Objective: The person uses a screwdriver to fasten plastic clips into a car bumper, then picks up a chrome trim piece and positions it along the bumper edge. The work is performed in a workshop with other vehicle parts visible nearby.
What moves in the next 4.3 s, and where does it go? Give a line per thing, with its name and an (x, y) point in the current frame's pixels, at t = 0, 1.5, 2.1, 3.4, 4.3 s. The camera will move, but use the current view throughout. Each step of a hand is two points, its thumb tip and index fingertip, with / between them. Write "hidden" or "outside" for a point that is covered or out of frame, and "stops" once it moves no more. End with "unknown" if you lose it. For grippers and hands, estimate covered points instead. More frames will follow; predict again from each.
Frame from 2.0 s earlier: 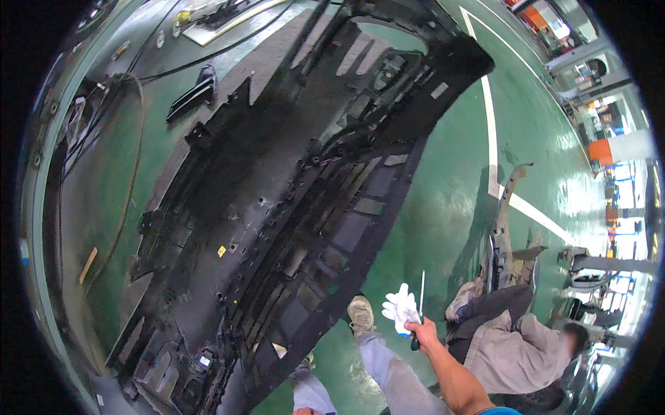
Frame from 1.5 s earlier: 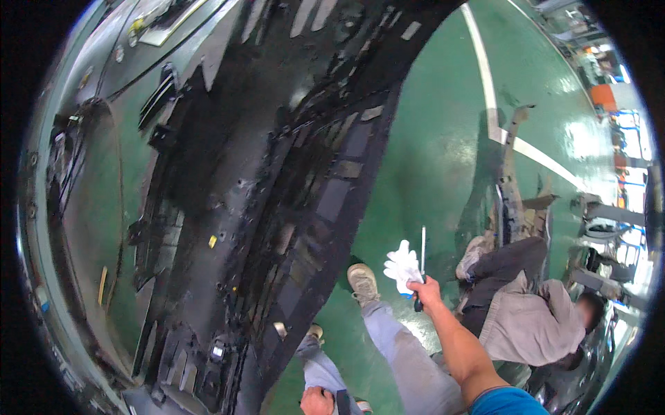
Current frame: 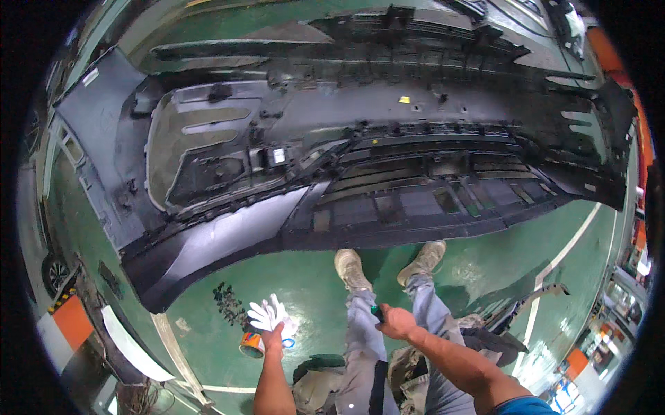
white work gloves: (267, 313) (278, 284) stops
green-handled screwdriver: (377, 311) (301, 274) stops
left hand: (282, 324)/(271, 322) (361, 357)/(357, 357) (354, 350)/(348, 347) (365, 348)/(356, 345) (368, 347)/(357, 341)
right hand: (375, 327)/(381, 311) (424, 351)/(432, 342) (423, 347)/(426, 343) (425, 346)/(429, 343) (429, 344)/(431, 342)

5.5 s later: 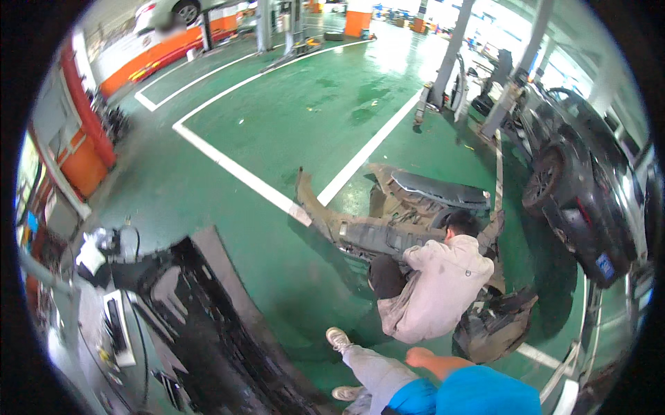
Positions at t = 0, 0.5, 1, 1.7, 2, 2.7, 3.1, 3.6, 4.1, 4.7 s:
left hand: outside (257, 374)/(259, 374) (233, 304)/(235, 305) (194, 172)/(191, 177) (201, 166)/(198, 171) (250, 98)/(248, 101) (294, 91)/(293, 94) (360, 98)/(358, 100) (388, 118)/(386, 119) (396, 116)/(393, 117)
right hand: (406, 362)/(409, 361) (378, 334)/(379, 335) (350, 295)/(353, 300) (290, 247)/(293, 252) (283, 179)/(284, 184) (279, 180)/(278, 183) (309, 161)/(305, 164) (376, 155)/(375, 160) (396, 187)/(389, 197) (403, 182)/(400, 187)

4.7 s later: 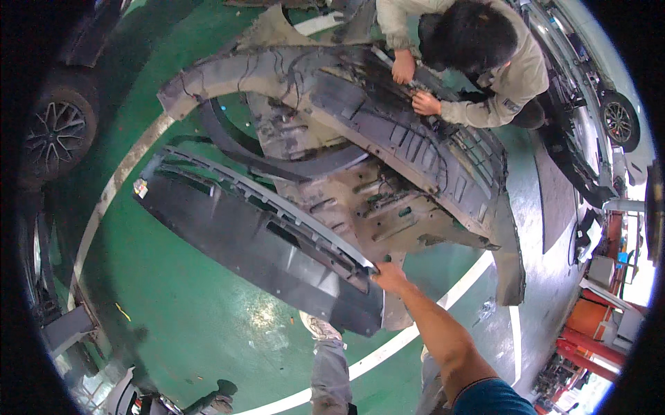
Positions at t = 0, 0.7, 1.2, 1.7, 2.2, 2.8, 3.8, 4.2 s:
chrome and grey bumper trim piece: (260, 239) (346, 362) (473, 374) (502, 370) (542, 341) (578, 283) (590, 207) (589, 174)
left hand: outside (226, 379)/(253, 361) (402, 407)/(402, 398) (489, 398)/(484, 391) (527, 366)/(522, 364) (569, 317)/(563, 318) (544, 278)/(539, 284) (554, 245)/(551, 248)
right hand: (371, 278)/(375, 269) (502, 351)/(492, 333) (558, 365)/(556, 360) (524, 401)/(528, 395) (530, 405)/(534, 391) (571, 332)/(570, 331) (591, 251)/(590, 251) (595, 219)/(593, 221)

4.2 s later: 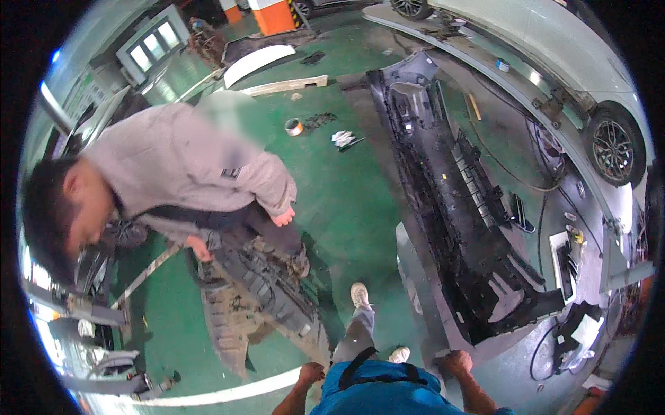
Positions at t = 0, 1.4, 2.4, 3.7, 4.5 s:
chrome and grey bumper trim piece: (424, 301) (413, 153) (381, 112) (408, 59) (405, 65)
left hand: (321, 368)/(321, 370) (391, 128)/(388, 142) (357, 106)/(361, 105) (384, 47)/(390, 57) (391, 51)/(395, 53)
right hand: (443, 358)/(450, 358) (427, 188)/(429, 190) (375, 150)/(384, 151) (407, 80)/(413, 77) (397, 95)/(417, 100)

